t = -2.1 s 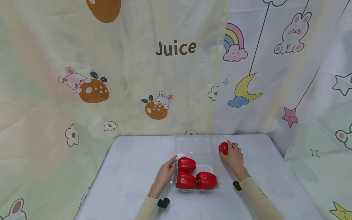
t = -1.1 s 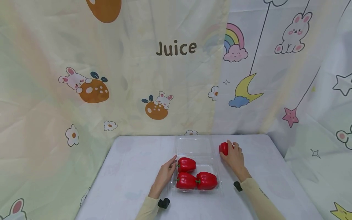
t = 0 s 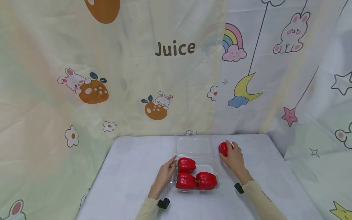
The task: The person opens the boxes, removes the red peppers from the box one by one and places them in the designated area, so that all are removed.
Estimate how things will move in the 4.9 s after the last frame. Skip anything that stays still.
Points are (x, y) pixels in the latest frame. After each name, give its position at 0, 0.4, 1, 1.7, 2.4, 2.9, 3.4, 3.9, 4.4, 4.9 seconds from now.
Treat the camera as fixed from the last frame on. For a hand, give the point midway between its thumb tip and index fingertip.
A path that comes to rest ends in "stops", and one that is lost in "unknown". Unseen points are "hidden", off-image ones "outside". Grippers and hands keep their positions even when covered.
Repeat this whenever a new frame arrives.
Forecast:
right hand: (225, 149) (223, 149) (221, 149) (219, 152) (215, 159) (210, 165) (208, 171) (205, 182) (204, 187) (204, 187)

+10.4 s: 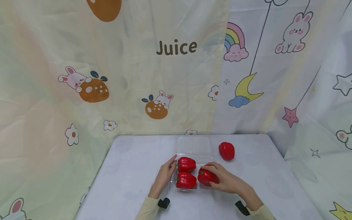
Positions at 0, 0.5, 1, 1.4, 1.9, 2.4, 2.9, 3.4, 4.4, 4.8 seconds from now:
red bell pepper: (208, 177) (208, 175) (209, 173) (211, 172) (215, 170) (218, 170) (222, 168) (225, 167) (231, 165) (234, 163)
right hand: (207, 180) (207, 178) (209, 176) (210, 175) (214, 174) (218, 173) (223, 172) (226, 170) (232, 167) (235, 165)

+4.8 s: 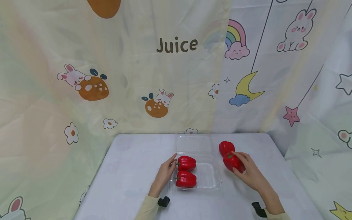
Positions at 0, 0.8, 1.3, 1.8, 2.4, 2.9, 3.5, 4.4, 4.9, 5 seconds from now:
red bell pepper: (234, 163) (239, 160) (242, 160) (244, 159) (245, 159) (245, 158) (243, 155) stops
right hand: (235, 164) (241, 160) (245, 159) (247, 158) (249, 157) (248, 157) (244, 152) (243, 150) stops

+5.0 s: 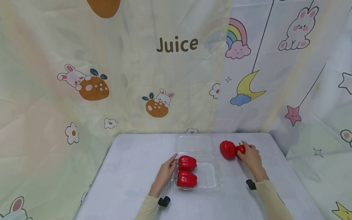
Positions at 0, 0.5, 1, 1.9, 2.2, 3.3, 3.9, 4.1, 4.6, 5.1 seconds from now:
right hand: (244, 149) (244, 148) (243, 147) (243, 146) (240, 145) (232, 147) (226, 149) (224, 150) (218, 153) (213, 153)

